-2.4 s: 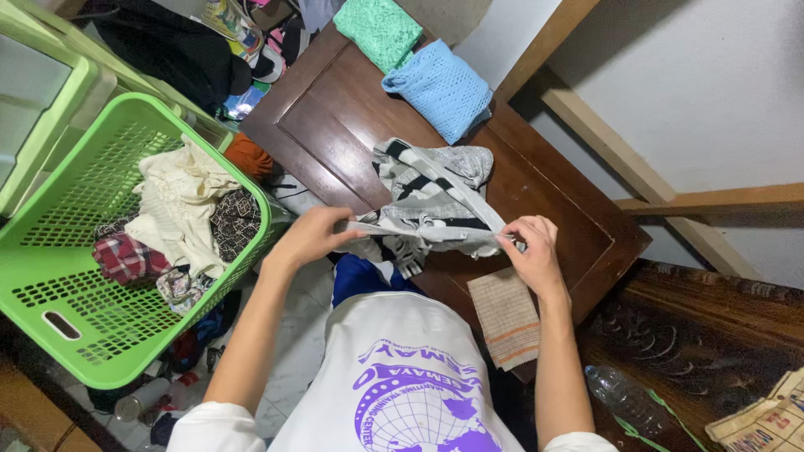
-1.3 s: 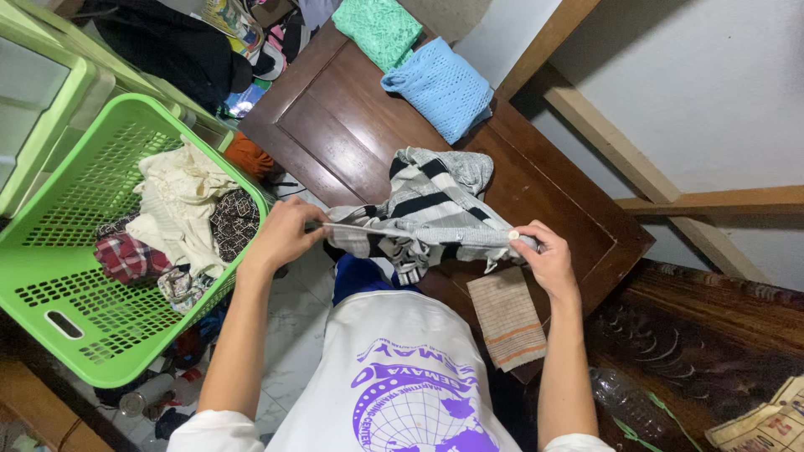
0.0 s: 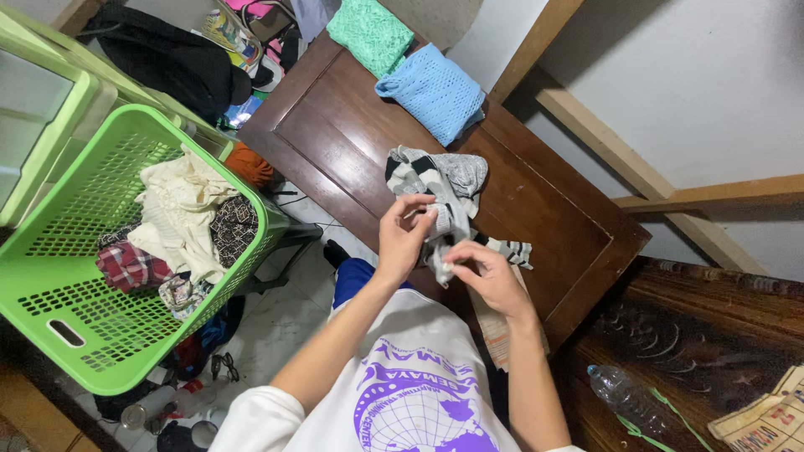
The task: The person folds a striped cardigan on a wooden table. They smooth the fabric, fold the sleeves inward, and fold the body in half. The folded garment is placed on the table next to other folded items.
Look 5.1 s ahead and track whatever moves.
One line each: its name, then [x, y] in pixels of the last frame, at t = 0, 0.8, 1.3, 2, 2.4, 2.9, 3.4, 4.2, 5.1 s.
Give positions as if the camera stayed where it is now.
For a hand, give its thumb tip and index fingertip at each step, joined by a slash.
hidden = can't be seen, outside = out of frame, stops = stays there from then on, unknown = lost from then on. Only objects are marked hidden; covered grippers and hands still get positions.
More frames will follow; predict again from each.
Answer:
left hand: [436, 215]/[433, 201] [451, 243]/[447, 230] [459, 251]/[462, 236] [457, 258]/[458, 247] [457, 262]/[452, 244] [456, 257]/[460, 253] [461, 264]/[470, 263] [437, 245]/[443, 250] [407, 195]/[409, 184]
right hand: [453, 272]/[448, 263] [465, 250]/[466, 241] [478, 255]/[480, 247] [475, 265]/[479, 258] [471, 271]/[472, 255] [472, 266]/[477, 261] [475, 265]/[481, 261] [471, 265]/[479, 259] [467, 257]/[464, 253]

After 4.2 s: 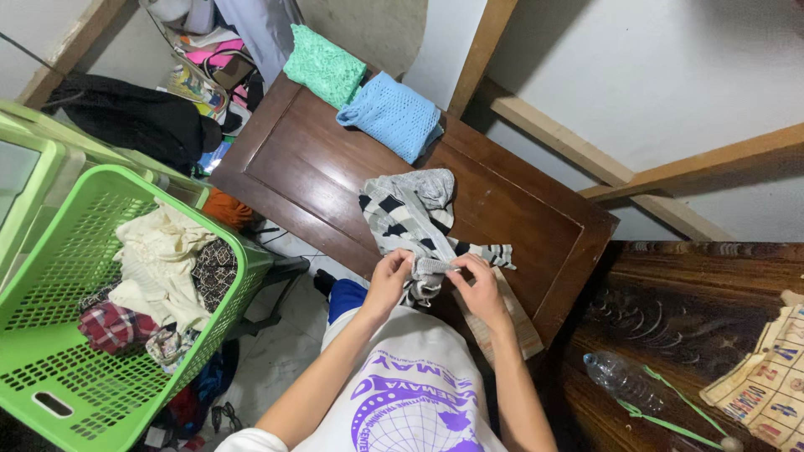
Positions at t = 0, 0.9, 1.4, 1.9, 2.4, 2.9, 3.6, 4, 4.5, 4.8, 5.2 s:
grey, black and white striped cardigan: [413, 226] [410, 223] [409, 228] [415, 227] [406, 223] [383, 208] [386, 229] [398, 234] [426, 250] [421, 247] [404, 236]
left hand: [414, 258]/[420, 263] [374, 214]/[375, 203] [390, 261]/[385, 248] [399, 247]/[391, 225] [379, 228]/[374, 220] [383, 230]/[387, 224] [386, 270]/[380, 269] [397, 267]/[394, 271] [441, 295]/[437, 296] [438, 292]/[431, 293] [398, 269]/[400, 272]
right hand: [448, 273]/[455, 265] [443, 266]/[440, 262] [443, 293]/[445, 288] [460, 290]/[455, 279] [449, 268]/[447, 259] [401, 257]/[407, 251] [390, 281]/[398, 283] [408, 285]/[411, 272] [457, 297]/[457, 296] [450, 289]/[449, 286] [412, 271]/[415, 270]

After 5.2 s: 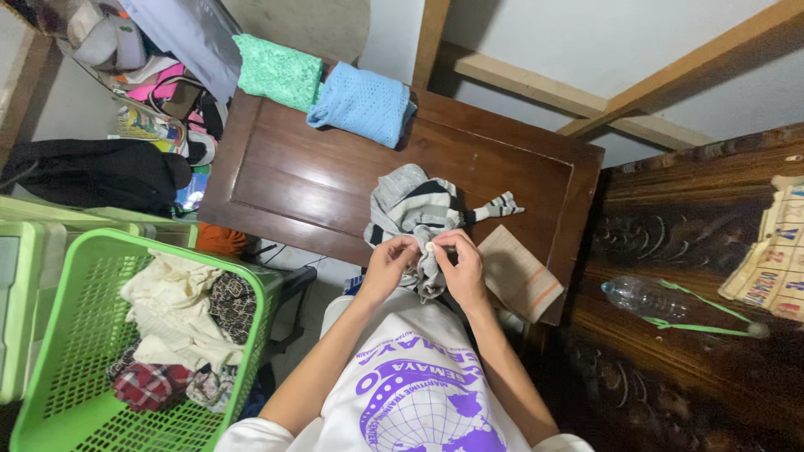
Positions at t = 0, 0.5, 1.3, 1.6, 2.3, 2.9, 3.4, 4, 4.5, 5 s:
grey, black and white striped cardigan: [416, 216] [382, 211] [373, 207] [372, 209] [383, 209] [384, 217] [378, 217] [369, 192] [369, 203] [342, 197]
left hand: [418, 249]/[420, 252] [361, 242]/[362, 242] [347, 240]/[348, 247] [345, 235]/[348, 244] [364, 241]/[369, 246] [362, 224]/[372, 242] [314, 190]/[320, 190] [322, 196]/[324, 192] [317, 207]/[319, 201] [273, 172]/[264, 153]
right hand: [434, 248]/[437, 246] [367, 243]/[366, 239] [343, 246]/[344, 236] [342, 244]/[348, 238] [364, 237]/[369, 232] [407, 230]/[405, 230] [410, 247]/[413, 238] [433, 227]/[427, 224] [420, 245]/[422, 244] [410, 262]/[412, 256]

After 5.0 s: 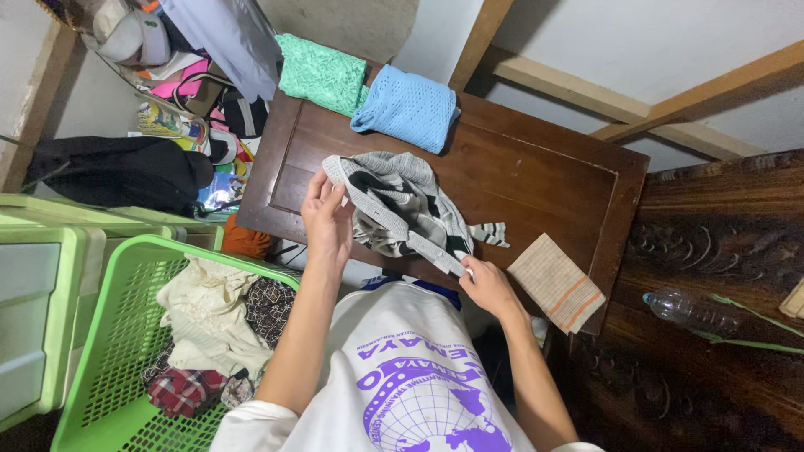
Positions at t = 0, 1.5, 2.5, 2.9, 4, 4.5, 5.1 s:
grey, black and white striped cardigan: [402, 208] [428, 219] [421, 203] [429, 213] [489, 236] stops
left hand: [341, 184]/[330, 163] [430, 196]/[428, 182] [456, 217]/[458, 200] [454, 245]/[457, 230] [531, 268]/[526, 259] [526, 265]/[532, 261] [528, 266]/[534, 273]
right hand: [464, 273]/[464, 267] [469, 216]/[472, 208] [470, 221]/[473, 207] [473, 252]/[476, 246] [552, 276]/[552, 266] [557, 273]/[563, 270] [559, 269]/[563, 266]

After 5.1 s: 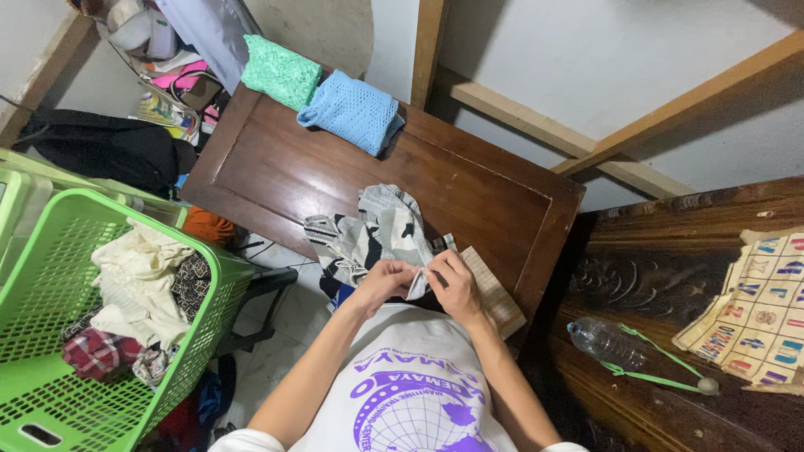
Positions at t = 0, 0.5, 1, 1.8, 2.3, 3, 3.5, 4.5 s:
grey, black and white striped cardigan: [372, 239] [371, 238] [373, 237] [376, 242] [391, 245] [379, 239] [382, 241] [404, 208]
left hand: [414, 270]/[420, 278] [418, 277]/[423, 279] [420, 268]/[419, 266] [417, 257]/[416, 262] [395, 232]/[383, 234] [376, 246]/[368, 243] [318, 244]/[307, 243] [318, 237]/[315, 222]
right hand: [427, 271]/[430, 268] [428, 270]/[432, 266] [430, 266]/[432, 260] [438, 260]/[439, 256] [438, 253]/[442, 254] [426, 228]/[422, 236] [470, 241]/[470, 238] [489, 230]/[492, 209]

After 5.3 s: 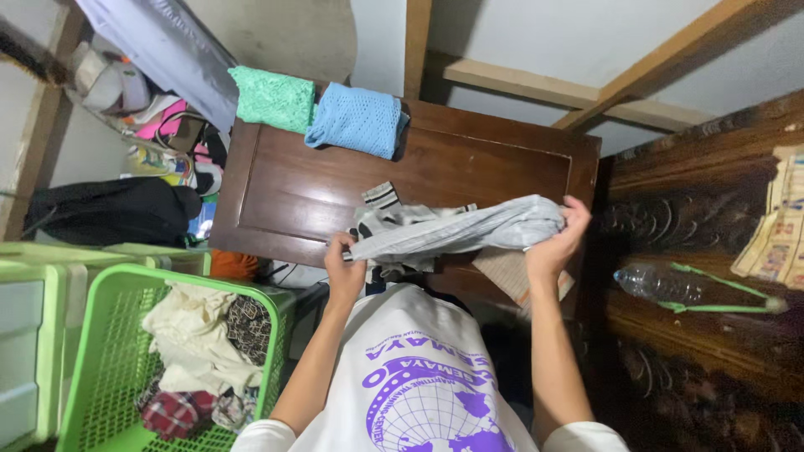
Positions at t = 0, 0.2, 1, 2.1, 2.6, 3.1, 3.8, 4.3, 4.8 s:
grey, black and white striped cardigan: [433, 235] [434, 239] [446, 228] [422, 214] [418, 216] [402, 218] [391, 257] [425, 185] [451, 176]
left hand: [362, 249]/[354, 245] [373, 255]/[365, 255] [384, 225]/[379, 207] [352, 201]/[359, 205] [369, 221]/[370, 210] [335, 219]/[336, 210] [310, 278]/[319, 257] [329, 142]/[325, 118] [406, 241]/[393, 239]
right hand: [543, 215]/[566, 199] [522, 223]/[526, 211] [548, 226]/[534, 222] [491, 240]/[494, 227] [465, 214]/[475, 210] [453, 182]/[455, 181] [473, 269]/[465, 252] [519, 158]/[524, 127] [460, 238]/[487, 229]

